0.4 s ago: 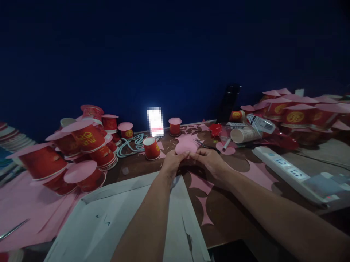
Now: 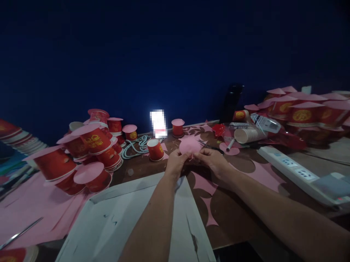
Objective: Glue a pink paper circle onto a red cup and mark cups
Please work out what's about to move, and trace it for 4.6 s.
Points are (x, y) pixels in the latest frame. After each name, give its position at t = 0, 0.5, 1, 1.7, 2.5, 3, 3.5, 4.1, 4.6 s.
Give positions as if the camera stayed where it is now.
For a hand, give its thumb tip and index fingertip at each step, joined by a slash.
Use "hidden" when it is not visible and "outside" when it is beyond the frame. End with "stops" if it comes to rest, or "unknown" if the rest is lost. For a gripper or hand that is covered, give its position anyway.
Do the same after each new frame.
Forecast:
pink paper circle: (190, 147) (191, 151) (190, 153) (183, 159) stops
red paper cup: (155, 149) (154, 147) (156, 144) (165, 144) (173, 145) (172, 145) (170, 145) (171, 145) (148, 144)
white marker pen: (230, 145) (230, 145) (230, 145) (230, 145) hidden hidden (231, 139) (221, 134) (216, 141)
left hand: (193, 150)/(190, 148) (163, 144)/(140, 140) (162, 144)/(153, 141) (164, 143)/(162, 141) (178, 146)/(168, 141) (177, 145)/(167, 140) (174, 145)/(164, 141) (177, 146)/(165, 140) (157, 142)/(141, 141)
right hand: (195, 153)/(199, 158) (194, 157)/(198, 162) (193, 158)/(195, 161) (194, 157)/(194, 155) (220, 138)/(217, 138) (228, 139)/(234, 137) (227, 142)/(232, 137) (222, 140)/(223, 135) (209, 156)/(210, 150)

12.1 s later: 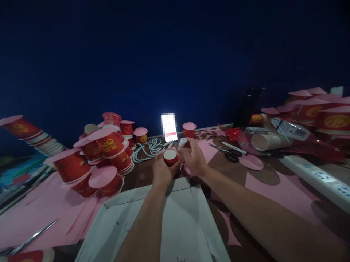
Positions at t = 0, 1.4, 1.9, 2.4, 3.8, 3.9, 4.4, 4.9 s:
red paper cup: (171, 159) (170, 160) (170, 160) (169, 160) (170, 167) stops
white glue stick: (182, 143) (178, 145) (182, 142) (181, 143) (171, 151) stops
left hand: (179, 161)/(169, 151) (179, 162)/(167, 152) (179, 160)/(166, 149) (178, 159)/(164, 148) (169, 157)/(167, 152) stops
right hand: (182, 146)/(182, 140) (178, 145)/(179, 139) (183, 138)/(184, 137) (180, 141)/(182, 138) (177, 141)/(176, 143) (176, 141)/(177, 145) (177, 141)/(171, 140) (177, 142)/(174, 144)

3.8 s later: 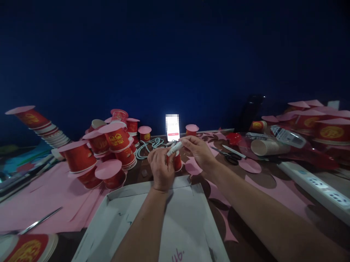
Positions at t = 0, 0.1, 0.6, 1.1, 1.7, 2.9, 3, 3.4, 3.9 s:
white glue stick: (176, 148) (175, 149) (175, 149) (176, 149) (199, 142) (191, 148) (191, 148) (194, 147) (191, 150)
left hand: (173, 154)/(172, 149) (174, 154)/(172, 150) (174, 154)/(172, 149) (174, 155)/(173, 149) (184, 159)/(161, 141) (185, 163)/(178, 153) stops
right hand: (182, 139)/(180, 142) (182, 139)/(182, 144) (182, 139)/(176, 138) (182, 140)/(178, 142) (199, 141)/(198, 141) (190, 150)/(189, 143) (190, 149)/(189, 143) (194, 147)/(194, 141) (190, 152)/(189, 145)

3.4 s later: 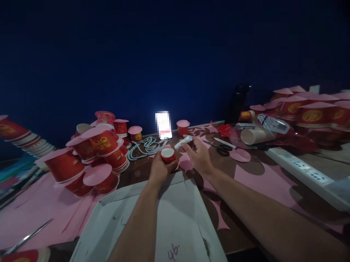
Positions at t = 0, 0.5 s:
right hand: (184, 143)/(183, 137) (179, 149)/(179, 141)

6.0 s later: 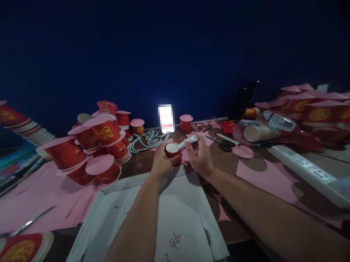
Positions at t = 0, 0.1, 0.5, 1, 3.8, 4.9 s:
white glue stick: (188, 142) (189, 141) (188, 141) (188, 141) (190, 141) (211, 147)
right hand: (187, 143)/(189, 140) (187, 142)/(190, 140) (188, 142)/(189, 140) (187, 142)/(189, 140) (189, 142)/(190, 140) (209, 141)/(212, 144)

